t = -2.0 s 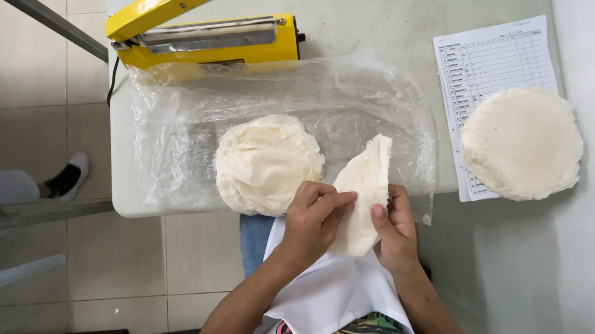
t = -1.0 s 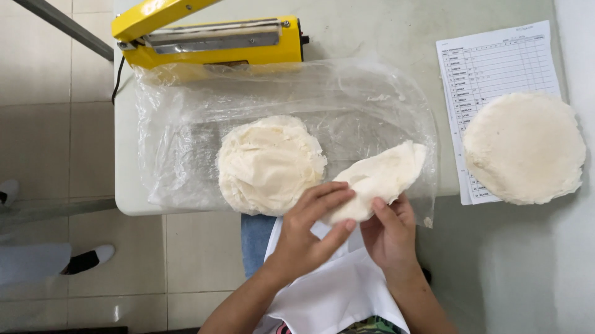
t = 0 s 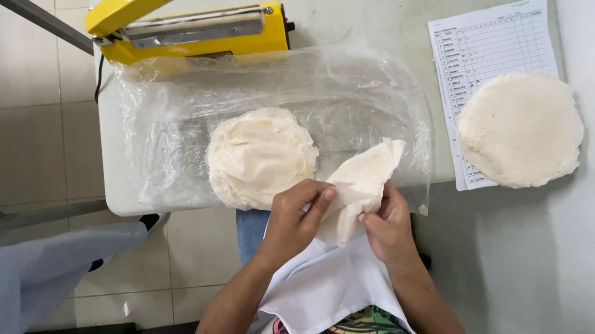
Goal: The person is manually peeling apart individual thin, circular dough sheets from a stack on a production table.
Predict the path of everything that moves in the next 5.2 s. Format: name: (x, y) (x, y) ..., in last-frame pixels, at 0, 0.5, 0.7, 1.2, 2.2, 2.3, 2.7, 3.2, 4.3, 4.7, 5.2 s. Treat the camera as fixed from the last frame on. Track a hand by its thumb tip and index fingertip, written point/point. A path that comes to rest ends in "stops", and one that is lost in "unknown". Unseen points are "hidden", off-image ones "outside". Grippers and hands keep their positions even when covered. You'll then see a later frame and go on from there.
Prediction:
stack of round dough sheets: (361, 187) (374, 201) (378, 195) (366, 197) (361, 184) (361, 183) (366, 208) (372, 204) (372, 224) (372, 229) (379, 223)
left hand: (334, 197)/(340, 196) (350, 224)/(338, 187) (361, 225)/(346, 198) (344, 202)/(345, 201) (344, 197)/(352, 197) (341, 196)/(348, 194) (341, 186)/(341, 185) (352, 193)/(358, 195) (360, 198)/(353, 197) (349, 212)/(338, 200) (348, 197)/(336, 189)
right hand: (356, 216)/(366, 185) (379, 245)/(371, 211) (381, 241)/(374, 210) (361, 202)/(376, 193) (365, 209)/(382, 186) (366, 206)/(374, 191) (365, 212)/(375, 189) (378, 219)/(389, 215) (383, 232)/(385, 216) (383, 238)/(383, 218) (408, 233)/(405, 199)

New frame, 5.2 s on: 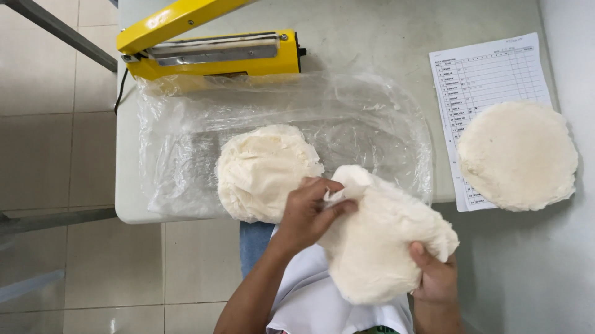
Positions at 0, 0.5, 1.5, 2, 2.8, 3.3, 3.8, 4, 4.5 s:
stack of round dough sheets: (383, 237) (385, 225) (393, 235) (362, 222) (367, 243) (386, 214) (443, 205) (454, 216) (362, 223)
thin round dough sheet: hidden hidden hidden hidden hidden (266, 187) (274, 167) (281, 159) (271, 169)
left hand: (354, 209)/(343, 201) (319, 195)/(327, 187) (350, 213)/(333, 193) (365, 247)/(363, 239) (323, 217)/(334, 206) (225, 169)/(236, 167) (254, 161)/(251, 158) (247, 170)/(232, 146) (308, 210)/(317, 186)
right hand: (411, 248)/(409, 214) (411, 243)/(409, 212) (427, 257)/(429, 219) (385, 258)/(397, 264) (375, 252)/(374, 246) (416, 219)/(424, 187) (481, 229)/(509, 182) (489, 234)/(510, 189) (420, 260)/(400, 224)

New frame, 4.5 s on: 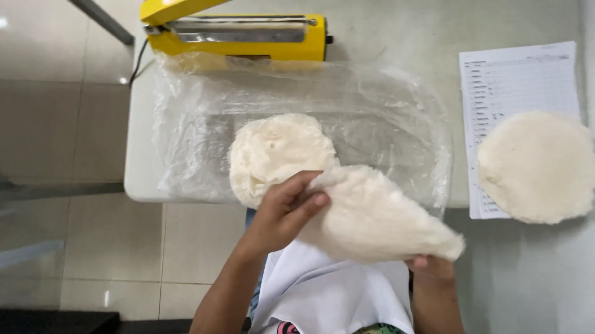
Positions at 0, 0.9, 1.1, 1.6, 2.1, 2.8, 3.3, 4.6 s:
stack of round dough sheets: (377, 218) (399, 187) (389, 193) (392, 189) (393, 193) (372, 176) (379, 188) (380, 219)
left hand: (325, 200)/(336, 177) (366, 212)/(377, 197) (362, 210)/(372, 198) (365, 208)/(374, 205) (363, 202)/(367, 198) (370, 196)/(373, 193) (363, 199)/(369, 191) (358, 201)/(347, 190)
right hand: (430, 259)/(412, 222) (388, 211)/(396, 180) (367, 215)/(377, 187) (365, 216)/(383, 191) (367, 214)/(381, 194) (361, 213)/(380, 198) (374, 214)/(391, 194) (423, 220)/(416, 207)

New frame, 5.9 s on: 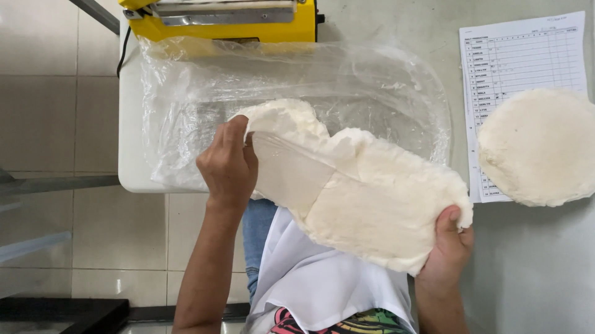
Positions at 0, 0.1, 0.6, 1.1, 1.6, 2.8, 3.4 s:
stack of round dough sheets: (386, 202) (390, 198) (366, 169) (362, 168) (367, 166) (380, 192) (370, 179)
thin round dough sheet: (290, 167) (287, 164) (322, 157) (306, 149) (267, 158) (276, 148) (276, 148)
left hand: (236, 127)/(245, 127) (231, 125)/(237, 123) (311, 155)/(314, 142) (251, 144)/(249, 140) (249, 127)/(259, 112) (361, 192)/(366, 195) (361, 197)/(360, 196)
right hand: (453, 211)/(448, 189) (458, 208)/(455, 186) (390, 166)/(417, 146) (383, 138)/(376, 151) (415, 138)/(400, 149) (391, 204)/(397, 216) (386, 212)/(383, 205)

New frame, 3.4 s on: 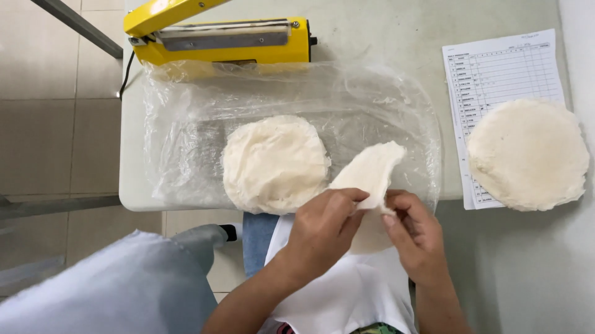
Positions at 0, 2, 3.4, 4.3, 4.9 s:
stack of round dough sheets: (367, 187) (329, 230) (367, 195) (363, 184) (381, 203)
left hand: (359, 204)/(358, 203) (315, 208)/(332, 192) (341, 174)/(332, 164) (348, 194)/(356, 184) (351, 183)/(336, 184)

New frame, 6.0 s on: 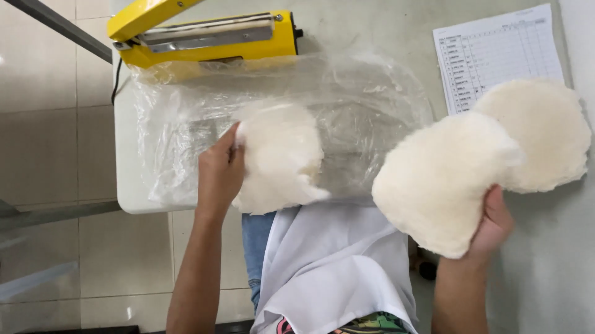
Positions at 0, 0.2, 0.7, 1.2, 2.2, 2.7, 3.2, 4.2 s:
stack of round dough sheets: (444, 181) (411, 176) (352, 183) (369, 188) (357, 203) (353, 189) (361, 212) (387, 178)
left hand: (244, 143)/(237, 122) (288, 163)/(275, 138) (330, 177)/(294, 148) (356, 213)/(356, 204) (329, 183)/(333, 176) (342, 196)/(355, 187) (349, 190)/(340, 177) (233, 136)/(242, 141)
right hand: (493, 188)/(480, 151) (464, 171)/(443, 147) (394, 200)/(384, 184) (379, 198)/(362, 199) (369, 212)/(367, 204) (363, 202)/(362, 203) (376, 196)/(355, 217) (431, 165)/(410, 172)

